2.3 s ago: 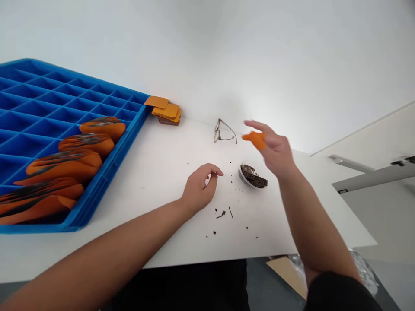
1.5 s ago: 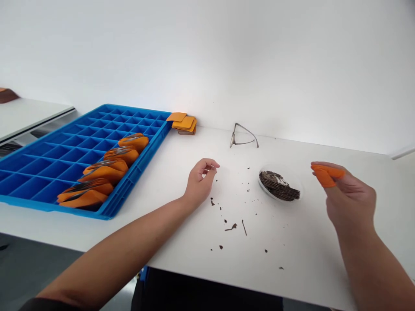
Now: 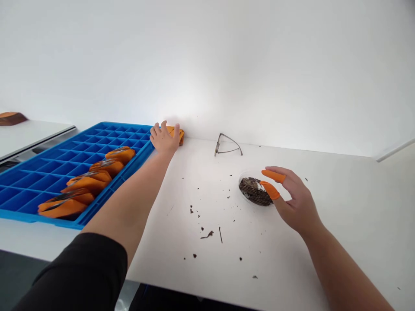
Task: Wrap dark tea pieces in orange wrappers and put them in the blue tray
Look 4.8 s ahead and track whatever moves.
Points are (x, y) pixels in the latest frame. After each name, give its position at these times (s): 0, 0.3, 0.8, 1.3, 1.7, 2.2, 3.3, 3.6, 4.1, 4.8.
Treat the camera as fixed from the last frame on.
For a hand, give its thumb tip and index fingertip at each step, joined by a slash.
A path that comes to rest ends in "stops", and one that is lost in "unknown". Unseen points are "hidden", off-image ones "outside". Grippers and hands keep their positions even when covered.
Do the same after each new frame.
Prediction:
orange wrapper: (170, 130) (171, 128) (169, 128) (166, 125) hidden hidden (244, 198) (249, 199) (249, 207) (241, 208)
left hand: (176, 125)/(165, 121) (181, 131)/(166, 130) (182, 127)/(170, 130) (168, 127)/(161, 127) (172, 130)/(168, 129) unknown
right hand: (266, 186)/(263, 173) (267, 183)/(261, 176) (276, 173)/(266, 169) (280, 169)/(270, 168) (291, 166)/(280, 171) (282, 170)/(274, 177) (250, 204)/(247, 205) (252, 202)/(259, 209) (251, 208)/(252, 210) (243, 213)/(257, 216)

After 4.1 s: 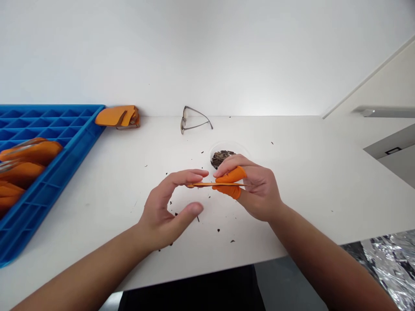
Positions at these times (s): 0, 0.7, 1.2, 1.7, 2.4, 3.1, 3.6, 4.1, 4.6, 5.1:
orange wrapper: (217, 184) (208, 187) (173, 166) (158, 166) (127, 150) (142, 157) (184, 169) (190, 176) (166, 178) (166, 196)
orange wrapper: hidden (237, 190) (241, 148) (82, 92) (106, 153) stops
left hand: (196, 200)/(201, 178) (194, 187)/(198, 186) (162, 167)/(162, 175) (146, 171)/(150, 175) (120, 157)/(129, 159) (128, 158)/(141, 165) (150, 180)/(151, 167) (145, 179)/(144, 169) (140, 179)/(150, 174) (159, 198)/(163, 191)
right hand: (218, 185)/(218, 188) (211, 192)/(226, 192) (232, 156)/(236, 154) (88, 91)/(104, 100) (89, 83)/(127, 96) (152, 162)/(145, 158) (189, 169)/(185, 173) (187, 180)/(194, 185) (188, 177)/(171, 172) (165, 211)/(157, 191)

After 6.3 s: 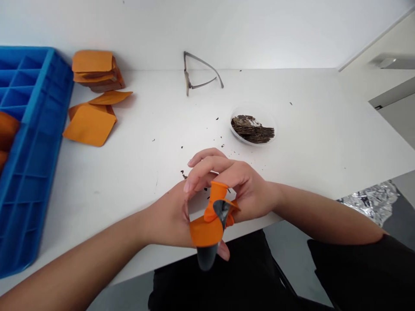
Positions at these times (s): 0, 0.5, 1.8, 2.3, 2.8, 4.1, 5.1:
orange wrapper: (211, 229) (208, 244) (191, 195) (188, 184) (193, 186) (215, 189) (280, 111)
left hand: (228, 261)/(231, 205) (233, 303)/(235, 201) (200, 208)/(196, 191) (188, 199)/(194, 189) (209, 208)/(192, 178) (202, 230)/(218, 168) (261, 200)/(244, 164)
right hand: (211, 240)/(212, 217) (206, 246)/(209, 228) unknown

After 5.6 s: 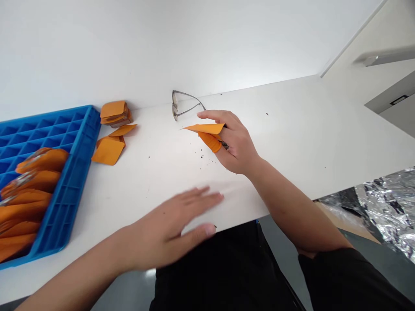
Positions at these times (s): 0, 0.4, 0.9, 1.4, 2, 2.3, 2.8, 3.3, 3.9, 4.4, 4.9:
orange wrapper: (207, 129) (222, 124) (204, 133) (190, 170) (183, 176) (188, 177) (186, 173) stops
left hand: (209, 232)/(224, 198) (207, 160)/(205, 147) (184, 157)/(168, 163) (202, 185)/(204, 177) (179, 177)/(201, 166) (187, 178)/(202, 169) (177, 168)/(194, 172) (174, 171)/(197, 173) stops
right hand: (210, 136)/(197, 135) (224, 130)/(208, 126) (208, 137)/(205, 143) (196, 170)/(189, 173) (195, 183)/(188, 184) (205, 187)/(198, 188) (215, 158)/(197, 160) (218, 135)/(217, 133) (217, 139)/(220, 138) (218, 141)/(219, 137) (218, 136)/(222, 132)

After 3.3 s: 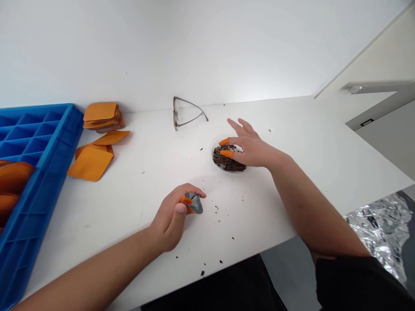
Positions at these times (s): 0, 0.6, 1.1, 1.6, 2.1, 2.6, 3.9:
dark tea piece: hidden hidden hidden hidden hidden (227, 144) (209, 187)
left hand: (181, 201)/(204, 197) (181, 203)/(206, 198) (181, 205)/(206, 197) (181, 206)/(207, 196) (182, 206)/(207, 195) (181, 207)/(206, 196) (195, 215)/(200, 182)
right hand: (225, 151)/(222, 147) (223, 155)/(224, 153) (224, 157)/(224, 151) (225, 152)/(228, 148) (228, 152)/(230, 149) (230, 147)/(231, 144) (219, 186)/(229, 202)

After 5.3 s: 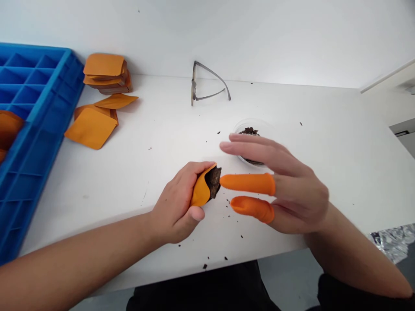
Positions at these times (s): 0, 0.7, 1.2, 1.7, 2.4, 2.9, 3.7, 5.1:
orange wrapper: (203, 187) (201, 199) (203, 196) (204, 195) (203, 190) (193, 188) (193, 182) (201, 187)
dark tea piece: (214, 181) (207, 193) (207, 193) (207, 193) hidden hidden hidden hidden
left hand: (195, 219)/(216, 164) (206, 254)/(224, 168) (213, 202)/(226, 173) (214, 200)/(237, 180) (216, 200)/(220, 180) (205, 183)/(206, 181) (200, 183)/(203, 182) (212, 182)/(208, 183)
right hand: (233, 202)/(224, 189) (217, 209)/(214, 192) (221, 196)/(217, 188) (229, 192)/(219, 185) (231, 185)/(216, 188) (228, 184)/(218, 182) (223, 183)/(206, 184) (228, 183)/(210, 179)

